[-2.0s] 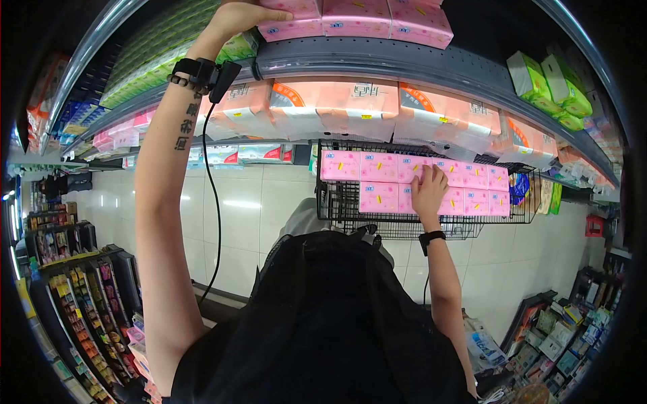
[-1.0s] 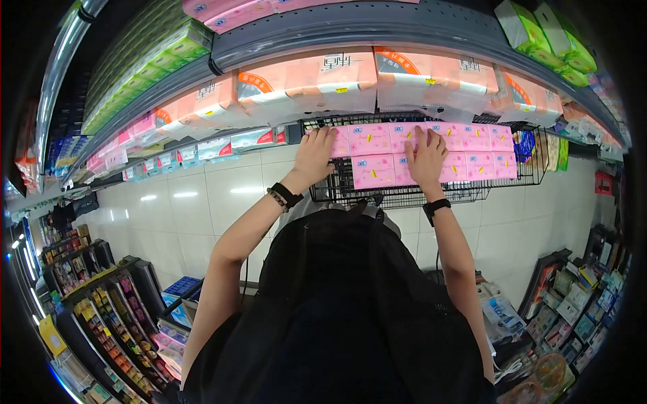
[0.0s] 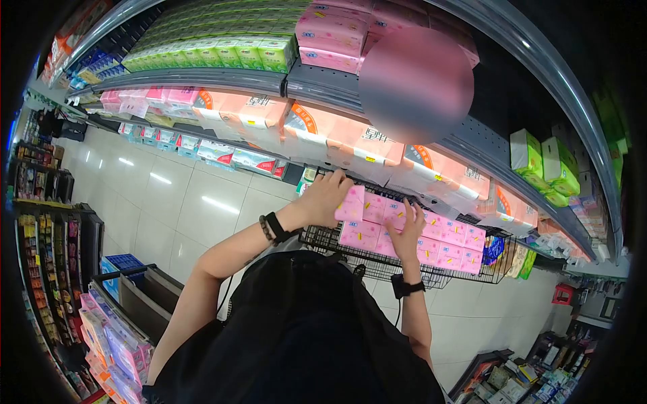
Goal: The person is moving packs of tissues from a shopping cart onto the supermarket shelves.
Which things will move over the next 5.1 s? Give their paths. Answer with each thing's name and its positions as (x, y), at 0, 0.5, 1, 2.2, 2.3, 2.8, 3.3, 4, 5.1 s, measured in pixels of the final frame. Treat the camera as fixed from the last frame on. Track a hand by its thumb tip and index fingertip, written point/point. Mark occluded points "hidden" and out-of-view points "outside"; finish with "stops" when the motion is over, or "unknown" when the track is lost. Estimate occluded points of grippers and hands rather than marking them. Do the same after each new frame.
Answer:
pink tissue pack: (348, 202) (380, 181) hidden (394, 55) stops
pink tissue pack: (359, 234) (359, 234) (359, 234) (359, 234) (357, 234) (358, 234) (355, 234) (352, 234) (450, 71)
left hand: (334, 216)/(348, 182) (336, 212)/(327, 163) (335, 196)/(327, 173) (333, 197)/(328, 183) (334, 196)/(328, 184) (330, 196)/(325, 185) (326, 190)/(322, 169) (322, 193)/(311, 178) (315, 201)/(309, 190)
right hand: (387, 220)/(405, 199) (391, 203)/(392, 154) (400, 67)/(408, 26) (368, 246)/(371, 251) (361, 243)/(366, 232) (367, 246)/(368, 219) (364, 246)/(366, 220) (360, 248)/(366, 221) (462, 87)/(467, 58)

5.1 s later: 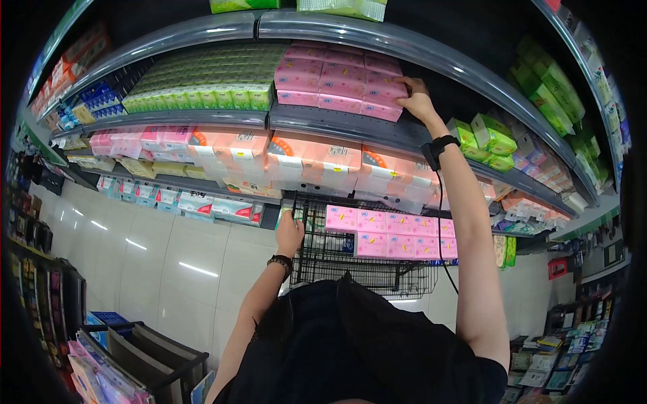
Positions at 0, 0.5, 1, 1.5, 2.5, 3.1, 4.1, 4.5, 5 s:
pink tissue pack: (372, 244) (372, 244) (370, 245) (367, 246) (369, 246) (372, 246) (302, 45) (301, 43) (306, 43)
left hand: (299, 220)/(293, 211) (300, 219)/(294, 216) (299, 227)/(289, 222) (294, 232)/(291, 233) stops
right hand: (395, 100)/(395, 79) (389, 175)/(393, 167) (371, 254)/(377, 242) (365, 248)/(373, 232) (364, 249)/(372, 232) (377, 256)/(374, 231) (308, 46)/(313, 28) (302, 41)/(308, 24) (312, 41)/(317, 24)

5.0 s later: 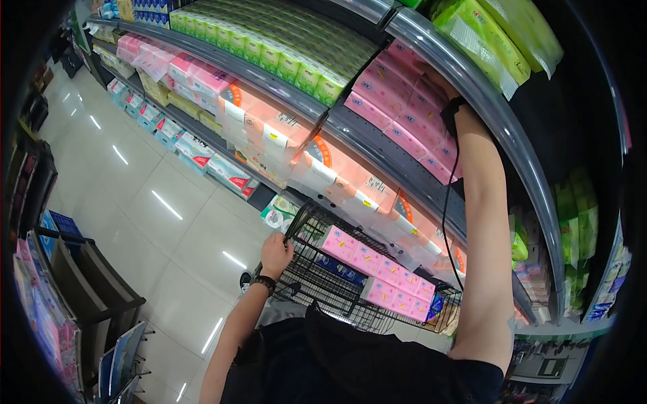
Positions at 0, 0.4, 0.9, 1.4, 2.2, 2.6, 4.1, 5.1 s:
pink tissue pack: (341, 243) (341, 243) (341, 243) (341, 243) (322, 259) (346, 264) (440, 81) (446, 92)
right hand: (414, 60)/(426, 45) (415, 53)/(427, 43) (424, 88)/(430, 70) (346, 272)/(356, 247) (328, 270)/(337, 249) (348, 287)/(362, 248) (446, 82)/(460, 66) (365, 271)/(374, 246)

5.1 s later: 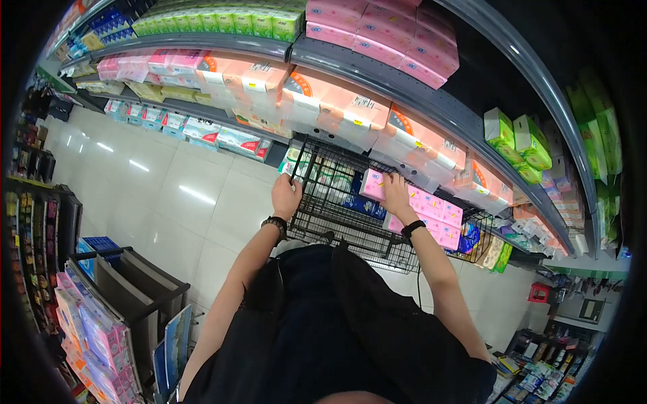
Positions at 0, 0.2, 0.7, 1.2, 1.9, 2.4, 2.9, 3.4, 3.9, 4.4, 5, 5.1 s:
pink tissue pack: (377, 186) (375, 185) (374, 173) (448, 28) (438, 21) hidden hidden hidden hidden hidden (429, 12) (429, 12)
pink tissue pack: (397, 221) (397, 221) (397, 221) (397, 221) (397, 221) (397, 221) (397, 221) (404, 220) (385, 215) (348, 195) (358, 93) (368, 65)
right hand: (382, 200)/(385, 171) (381, 194)/(383, 172) (384, 200)/(384, 143) (452, 33)/(458, 17) (448, 10)/outside (451, 26)/(460, 18) (435, 163)/(438, 151) (408, 223)/(410, 207) (389, 227)/(395, 198) (354, 209)/(357, 180) (371, 135)/(388, 74) (377, 105)/(397, 50)

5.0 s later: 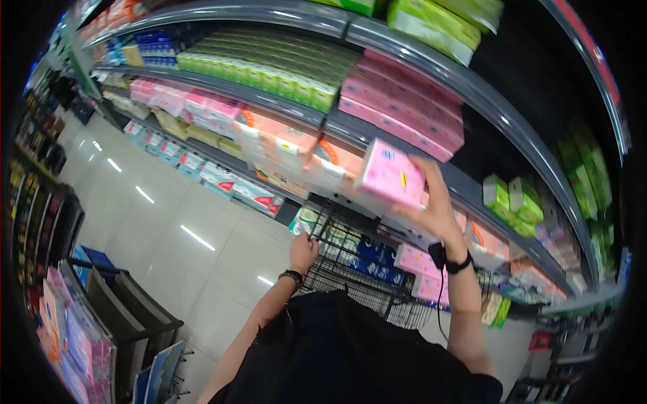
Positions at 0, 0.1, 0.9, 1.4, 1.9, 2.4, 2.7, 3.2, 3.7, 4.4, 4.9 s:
pink tissue pack: (392, 175) (401, 151) (377, 67) (378, 63) (367, 65) hidden hidden hidden hidden hidden hidden
right hand: (396, 207)/(412, 157) (402, 182)/(420, 135) (381, 71)/(390, 44) (384, 68)/(396, 47) (352, 183)/(352, 173) (388, 291)/(389, 283) (411, 286)/(417, 276) (397, 274)/(401, 272) stops

